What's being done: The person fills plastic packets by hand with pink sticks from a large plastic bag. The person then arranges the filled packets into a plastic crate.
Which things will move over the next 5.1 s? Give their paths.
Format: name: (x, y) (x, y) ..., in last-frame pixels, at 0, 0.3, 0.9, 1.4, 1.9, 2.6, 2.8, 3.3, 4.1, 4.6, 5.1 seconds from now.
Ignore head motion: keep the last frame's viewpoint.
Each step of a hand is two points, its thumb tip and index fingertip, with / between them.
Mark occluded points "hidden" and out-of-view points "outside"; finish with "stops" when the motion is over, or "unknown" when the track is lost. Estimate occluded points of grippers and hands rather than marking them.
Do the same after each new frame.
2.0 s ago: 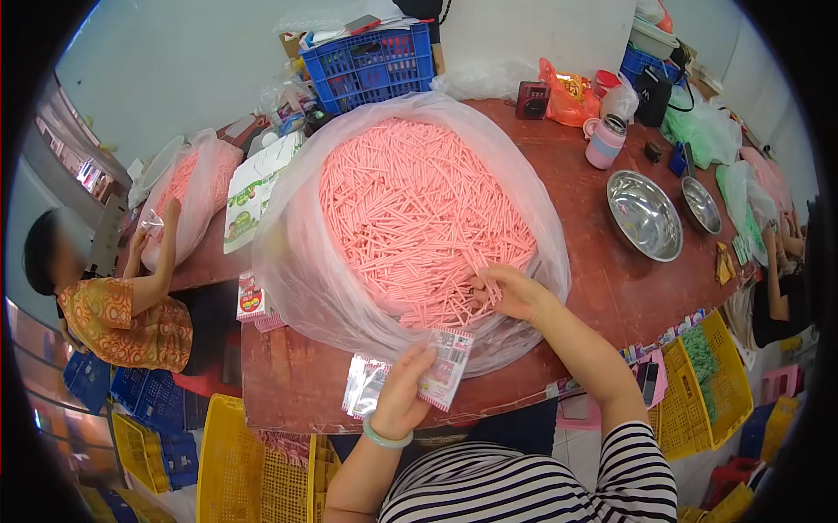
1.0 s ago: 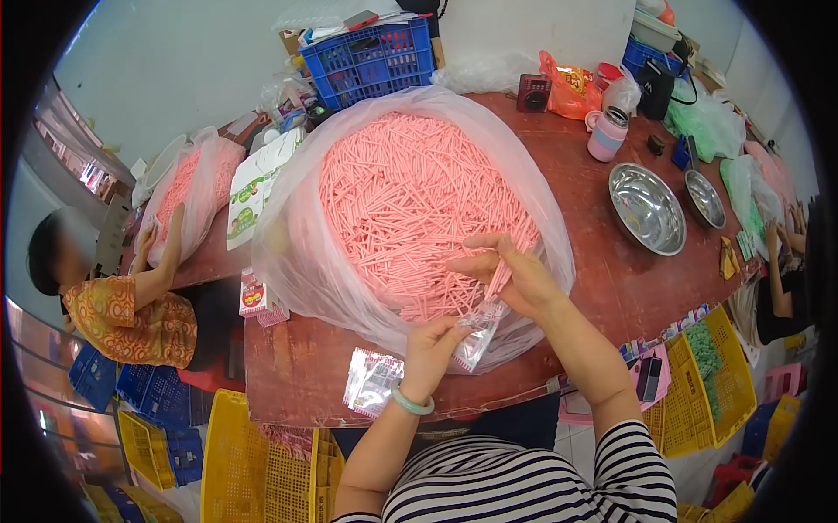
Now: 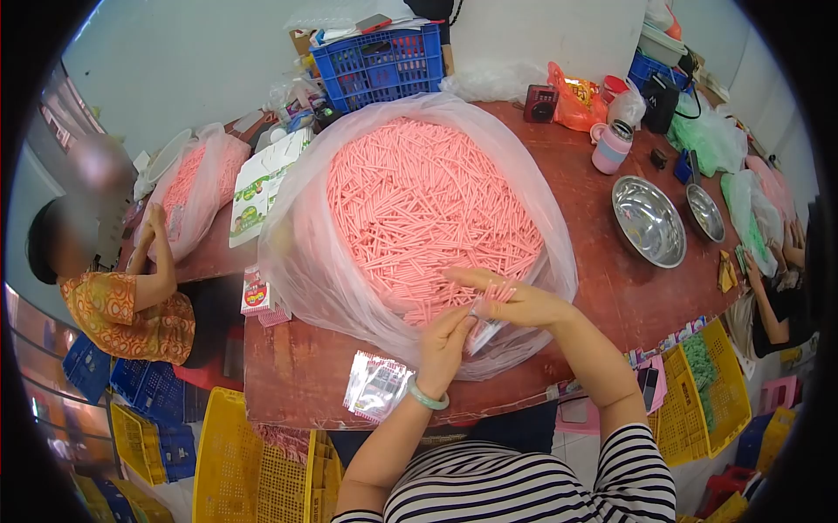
silver and pink plastic packet: (482, 328) (481, 301) (441, 327) (273, 403) (266, 447) hidden hidden hidden hidden hidden hidden
silver and pink plastic packet: (382, 388) (382, 388) (382, 388) (382, 388) (382, 388) (382, 388) (382, 388) (382, 388) (381, 387) (350, 391) (457, 365)
left hand: (471, 317)/(473, 307) (476, 302)/(481, 290) (451, 337)/(444, 305) (284, 407)/(276, 396) (268, 447)/(267, 444) (241, 420)/(236, 411) (337, 394)/(334, 386) (376, 389)/(357, 380) (359, 388)/(358, 379) (334, 392)/(338, 387) (448, 356)/(458, 345)
right hand: (476, 310)/(449, 278) (486, 285)/(478, 231) (459, 311)/(444, 288) (393, 359)/(385, 350) (419, 302)/(414, 298) (465, 309)/(462, 302) (434, 330)/(430, 322) (441, 334)/(426, 319) (440, 325)/(437, 318) (446, 312)/(449, 308) (491, 258)/(481, 256)

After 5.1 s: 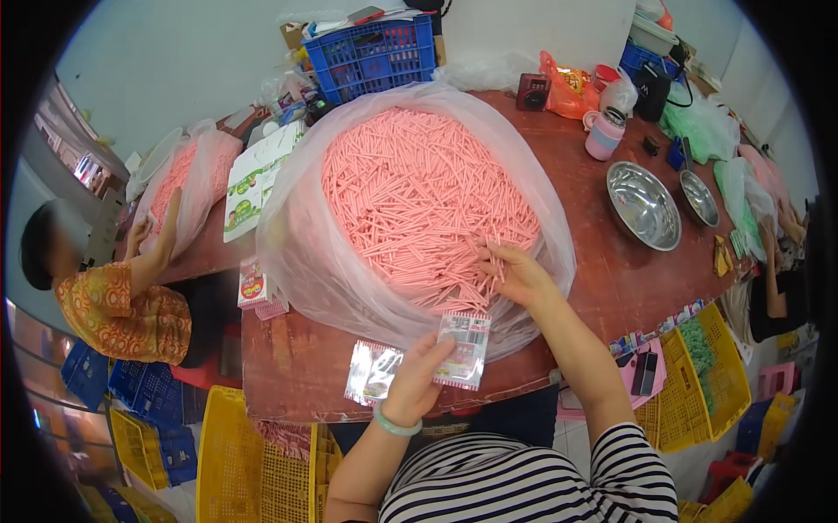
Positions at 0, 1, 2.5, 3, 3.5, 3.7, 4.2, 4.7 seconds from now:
silver and pink plastic packet: (460, 349) (460, 304) (492, 315) (495, 300) (490, 291) (478, 278) (479, 295) (380, 301)
bunch of pink sticks: (495, 260) (492, 278) (502, 272) (502, 275) hidden hidden hidden hidden
left hand: (451, 340)/(461, 329) (459, 310)/(460, 304) (485, 311)/(487, 319) (486, 292)/(487, 300) (486, 286)/(489, 291) (468, 273)/(479, 270) (460, 281)/(475, 279) (386, 299)/(381, 279)
right hand: (490, 241)/(480, 240) (474, 294)/(479, 298) (501, 246)/(466, 268) (501, 261)/(464, 257) (500, 249)/(474, 223) (492, 275)/(480, 221) (495, 282)/(479, 241) (490, 293)/(477, 288)

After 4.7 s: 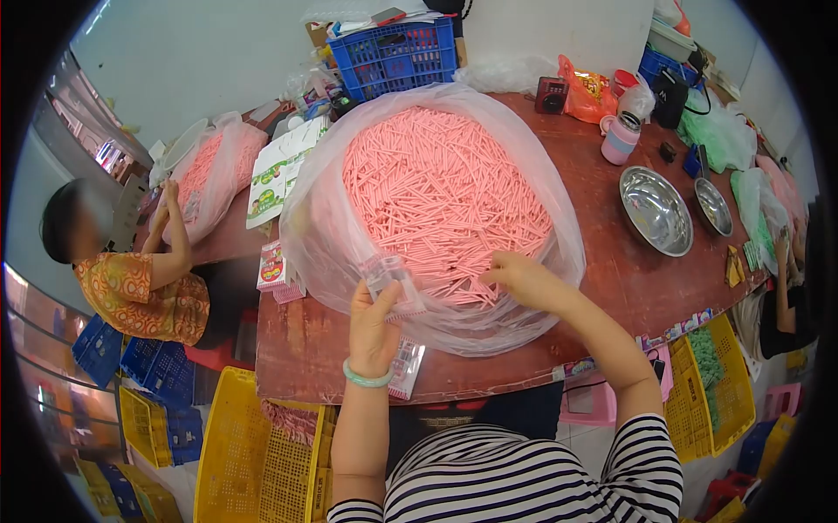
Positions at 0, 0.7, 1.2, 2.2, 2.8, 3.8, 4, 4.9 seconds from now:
silver and pink plastic packet: (392, 286) (448, 312) (471, 315) (236, 423) (284, 425) hidden hidden hidden
single pink stick: hidden (495, 253) (479, 281) hidden hidden hidden hidden hidden
left hand: (397, 284)/(394, 265) (433, 297)/(447, 295) (451, 299)/(471, 300) (242, 423)/(237, 412) (287, 424)/(282, 423) (373, 363)/(369, 357) (379, 360)/(372, 355) (382, 360)/(370, 361)
right hand: (498, 287)/(487, 281) (499, 255)/(495, 250) (490, 281)/(483, 273) (406, 313)/(389, 296) (459, 271)/(453, 263) (486, 294)/(473, 285) (469, 299)/(457, 284) (457, 306)/(455, 295)

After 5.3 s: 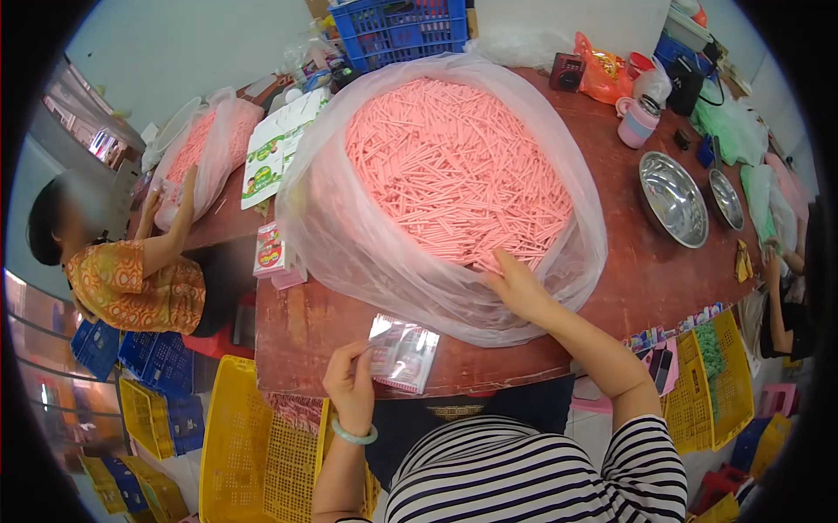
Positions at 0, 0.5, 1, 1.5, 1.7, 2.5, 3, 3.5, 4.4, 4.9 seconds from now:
silver and pink plastic packet: (399, 350) (478, 330) (519, 302) (520, 296) (521, 296) (523, 268) (518, 261) (444, 314) (290, 411) hidden
bunch of pink sticks: (490, 263) (540, 255) (554, 247) (553, 253) (549, 261) hidden hidden hidden hidden hidden
left hand: (368, 351)/(366, 347) (475, 316)/(479, 306) (508, 304)/(507, 303) (509, 293)/(509, 291) (512, 293)/(514, 293) (510, 265)/(516, 260) (529, 276)/(531, 258) (446, 329)/(454, 313) (290, 407)/(284, 404) (237, 395)/(232, 388)
right hand: (482, 270)/(491, 261) (538, 214)/(532, 250) (558, 212)/(515, 237) (554, 230)/(505, 233) (559, 225)/(508, 234) (551, 239)/(522, 201) (541, 246)/(524, 215) (457, 317)/(435, 289) (513, 247)/(506, 234) (521, 257)/(513, 244)

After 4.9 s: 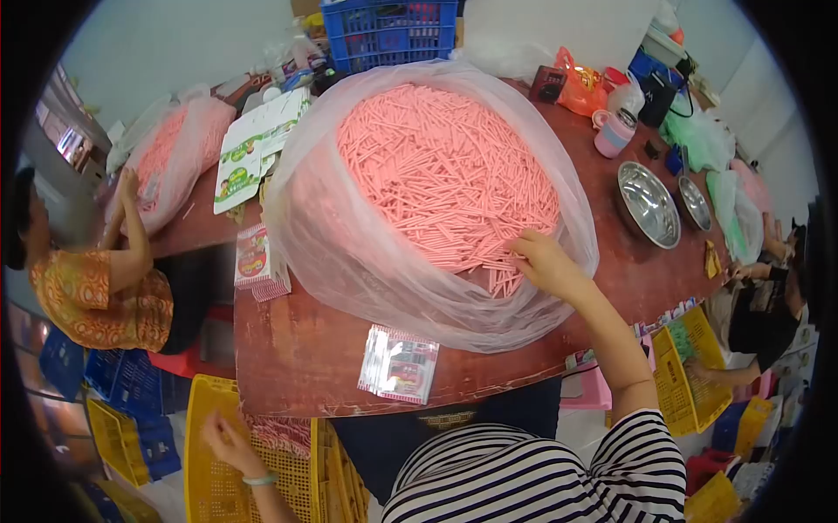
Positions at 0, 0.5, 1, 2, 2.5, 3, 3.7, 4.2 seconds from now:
silver and pink plastic packet: (399, 365) (399, 365) (404, 363) (502, 323) (504, 310) (492, 292) (515, 290) (520, 274)
bunch of pink sticks: hidden hidden hidden (534, 245) (553, 230) (529, 271) (545, 251) hidden
left hand: (221, 420)/(215, 412) (402, 371)/(379, 365) (394, 368)/(385, 370) (503, 309)/(509, 296) (507, 305)/(506, 297) (488, 289)/(485, 283) (513, 290)/(511, 283) (515, 267)/(515, 257)
right hand: (518, 262)/(510, 248) (496, 266)/(496, 250) (493, 264)/(491, 251) (522, 233)/(513, 242) (534, 220)/(517, 236) (519, 277)/(518, 276) (533, 240)/(496, 249) (529, 260)/(517, 225)

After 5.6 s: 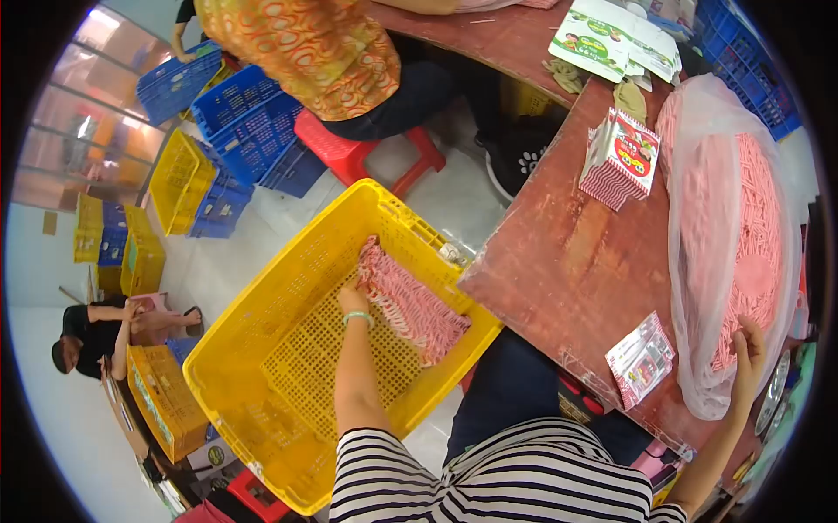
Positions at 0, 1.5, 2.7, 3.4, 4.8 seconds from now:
silver and pink plastic packet: (642, 361) (648, 367) (722, 385) (730, 377) (739, 357)
left hand: (360, 284)/(358, 278) (653, 363)/(653, 358) (728, 384)/(727, 378) (737, 374)/(738, 369) (748, 353)/(750, 349)
right hand: (738, 335)/(740, 317) (723, 354)/(726, 345) (786, 363)/(773, 362) (772, 379)/(763, 354) (731, 377)/(732, 377)

